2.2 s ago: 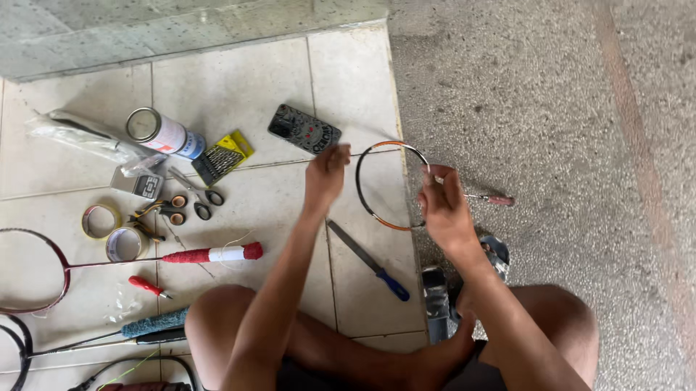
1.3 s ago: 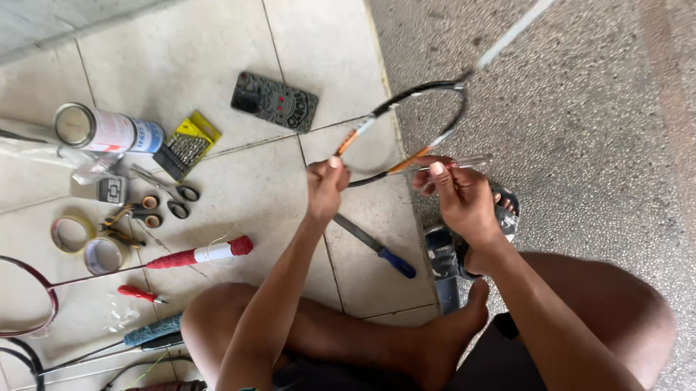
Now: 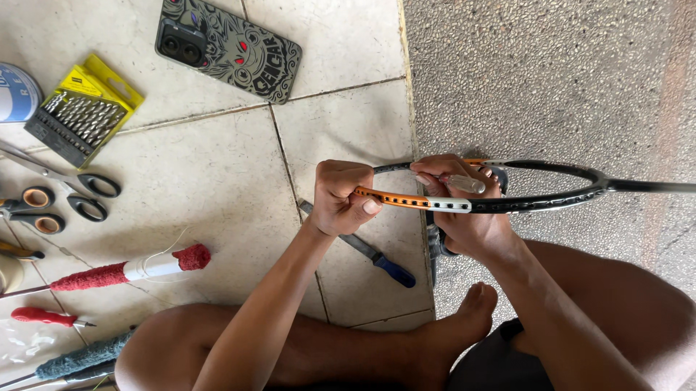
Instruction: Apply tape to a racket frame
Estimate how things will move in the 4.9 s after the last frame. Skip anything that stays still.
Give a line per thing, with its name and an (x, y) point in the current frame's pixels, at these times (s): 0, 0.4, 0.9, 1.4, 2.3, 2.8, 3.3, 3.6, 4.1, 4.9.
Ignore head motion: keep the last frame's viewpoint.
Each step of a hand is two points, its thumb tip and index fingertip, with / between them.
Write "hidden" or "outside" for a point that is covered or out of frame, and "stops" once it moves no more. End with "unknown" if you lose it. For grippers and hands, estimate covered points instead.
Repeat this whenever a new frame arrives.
orange, white and black badminton racket: (555, 201) (557, 198) (561, 201) (560, 205) (565, 207) (561, 208) (560, 204) (560, 204) (561, 205) (541, 171)
left hand: (380, 198)/(354, 205) (382, 195)/(351, 204) (383, 196)/(350, 203) (383, 196)/(351, 203) (386, 200)/(353, 203) (386, 199)/(352, 204) (382, 197)/(350, 202) (381, 195)/(351, 202) (382, 198)/(351, 201) (361, 179)/(347, 194)
right hand: (420, 170)/(416, 173) (419, 166)/(418, 167) (402, 171)/(399, 167) (398, 172)/(392, 165) (400, 169)/(400, 168) (392, 172)/(389, 173) (398, 167)/(395, 170) (397, 167)/(396, 169) (398, 167)/(397, 168) (404, 163)/(392, 166)

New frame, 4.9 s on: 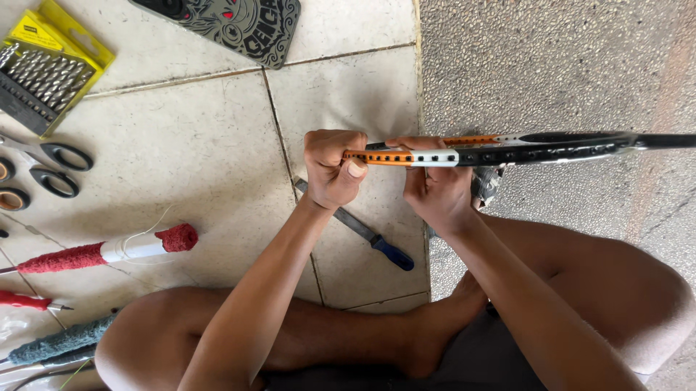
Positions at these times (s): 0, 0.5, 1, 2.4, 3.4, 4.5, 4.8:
orange, white and black badminton racket: (560, 152) (550, 161) (548, 166) (541, 184) (506, 134) (502, 137) (496, 121)
small clear-handled screwdriver: hidden hidden (444, 155) (433, 162) (431, 150) (426, 150) (418, 149)
left hand: (365, 156)/(347, 172) (356, 158)/(350, 172) (355, 161)/(350, 172) (345, 164)/(344, 169) (341, 141)/(333, 159) (322, 140)/(325, 160) (309, 134)/(322, 156)
right hand: (410, 140)/(397, 143) (393, 139)/(385, 140) (383, 146)/(383, 149) (374, 148)/(377, 156) (384, 135)/(381, 140) (378, 142)/(377, 131) (365, 138)/(356, 135)

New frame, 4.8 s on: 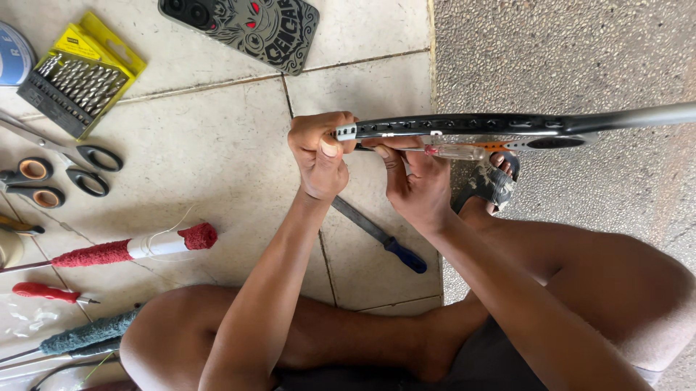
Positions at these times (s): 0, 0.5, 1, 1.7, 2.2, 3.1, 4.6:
orange, white and black badminton racket: (511, 123) (516, 139) (512, 121) (524, 126) (513, 95) (528, 112) (555, 139)
small clear-handled screwdriver: (433, 150) (415, 152) (435, 148) (418, 153) (435, 143) (447, 131) (496, 129)
left hand: (328, 135)/(339, 157) (338, 141)/(342, 158) (329, 134)/(338, 158) (351, 136)/(347, 164) (324, 125)/(336, 154) (340, 130)/(346, 159) (411, 149)/(370, 168)
right hand: (381, 140)/(373, 137) (364, 138)/(367, 131) (374, 140)/(371, 138) (368, 142)/(367, 144) (380, 138)/(376, 143) (387, 132)/(382, 143) (440, 131)/(433, 141)

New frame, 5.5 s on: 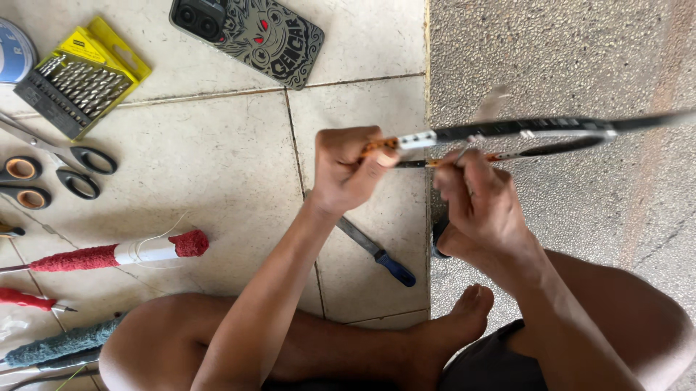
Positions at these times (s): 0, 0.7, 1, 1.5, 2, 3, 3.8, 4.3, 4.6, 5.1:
orange, white and black badminton racket: (544, 127) (594, 33) (554, 73) (483, 145) (456, 158) stops
small clear-handled screwdriver: (484, 117) (362, 164) (317, 181) stops
cream masking tape roll: outside outside outside outside outside outside (429, 284) (424, 390) outside outside
left hand: (397, 145)/(367, 175) (379, 134)/(350, 164) (454, 178)/(399, 184) (419, 182)/(398, 191) (319, 296)/(322, 235) (4, 245)/outside (363, 278)/(388, 218) (437, 367)/(371, 298) (450, 369)/outside outside
right hand: (448, 178)/(441, 192) (370, 247)/(373, 227) (399, 257)/(416, 253) (516, 201)/(481, 178) (361, 274)/(330, 224) (110, 311)/(84, 276) (454, 303)/(495, 248) (463, 346)/(471, 351) (433, 359)/(428, 338) outside

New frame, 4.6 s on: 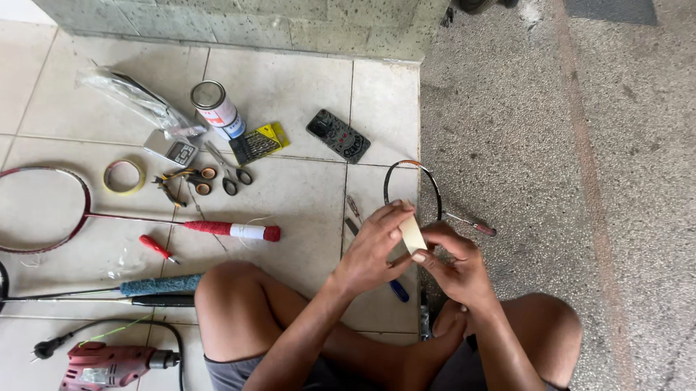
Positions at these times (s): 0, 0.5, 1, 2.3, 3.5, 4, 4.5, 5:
cream masking tape roll: (410, 232) (399, 235) (421, 242) (405, 228) (405, 225) (405, 224) (401, 227) (405, 231)
left hand: (425, 253)/(401, 213) (421, 264)/(390, 204) (410, 259)/(416, 245) (416, 252)/(417, 252) (415, 248)/(421, 241) (423, 248)/(418, 235) (418, 241)/(409, 231) (423, 250)/(416, 235)
right hand: (417, 251)/(414, 228) (423, 263)/(413, 250) (450, 240)/(441, 228) (431, 243)/(432, 247) (441, 240)/(434, 244) (431, 232)/(430, 226) (430, 235)/(427, 231) (428, 229)/(425, 226)

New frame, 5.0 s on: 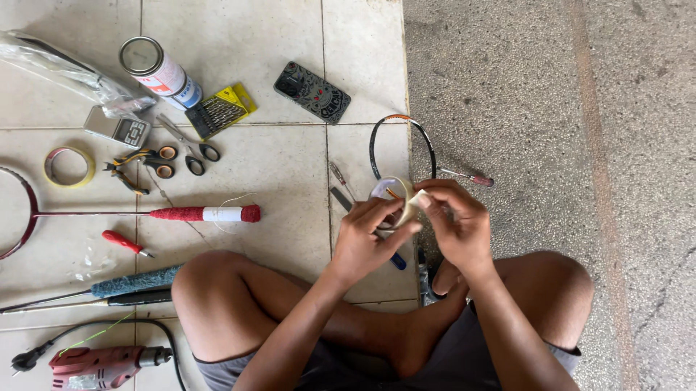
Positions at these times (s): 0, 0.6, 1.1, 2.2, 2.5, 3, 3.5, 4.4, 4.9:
cream masking tape roll: (393, 203) (401, 211) (416, 247) (387, 285) (362, 286) (257, 262) (171, 227) (316, 249) (327, 256)
black-handled scissors: (190, 147) (190, 147) (190, 147) (190, 147) (190, 147) (190, 147) (210, 154) (399, 223) (401, 231)
left hand: (415, 222)/(407, 205) (401, 221)/(402, 228) (418, 273)/(403, 266) (404, 302)/(426, 224) (373, 298)/(399, 209) (254, 262)/(247, 170) (182, 220)/(124, 170) (333, 266)/(334, 172) (344, 276)/(347, 177)
right hand: (420, 197)/(416, 193) (467, 175)/(461, 174) (478, 168)/(475, 171) (442, 169)/(440, 176) (415, 170)/(414, 174) (255, 121)/(263, 124) (218, 166)/(229, 157) (420, 246)/(418, 240) (407, 254)/(416, 244)

